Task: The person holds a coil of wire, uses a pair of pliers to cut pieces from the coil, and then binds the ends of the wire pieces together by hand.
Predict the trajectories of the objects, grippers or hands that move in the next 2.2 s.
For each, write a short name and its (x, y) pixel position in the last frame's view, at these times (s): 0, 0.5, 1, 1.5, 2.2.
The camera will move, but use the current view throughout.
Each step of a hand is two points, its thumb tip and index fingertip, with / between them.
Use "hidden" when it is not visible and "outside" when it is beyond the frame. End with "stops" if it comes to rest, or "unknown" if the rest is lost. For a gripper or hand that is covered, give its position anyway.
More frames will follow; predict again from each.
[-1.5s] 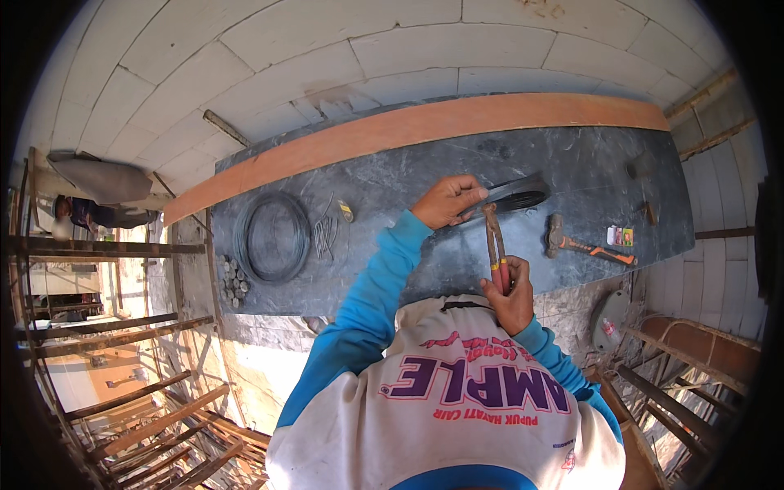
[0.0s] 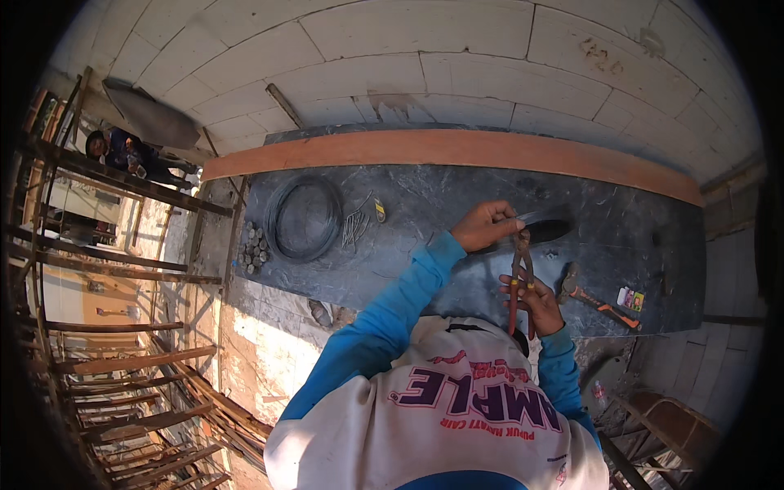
thick black wire coil: (519, 235) (518, 222) (514, 217) (513, 223) (515, 231)
red-handled pliers: (522, 279) (504, 282) (517, 281) (574, 276) (597, 266)
left hand: (520, 224)/(514, 226) (505, 204)/(496, 212) (497, 215)/(493, 199) (489, 223)/(487, 198) (519, 237)/(516, 219)
right hand: (523, 287)/(517, 268) (503, 291)/(498, 266) (514, 284)/(515, 264) (572, 272)/(580, 261) (594, 268)/(602, 255)

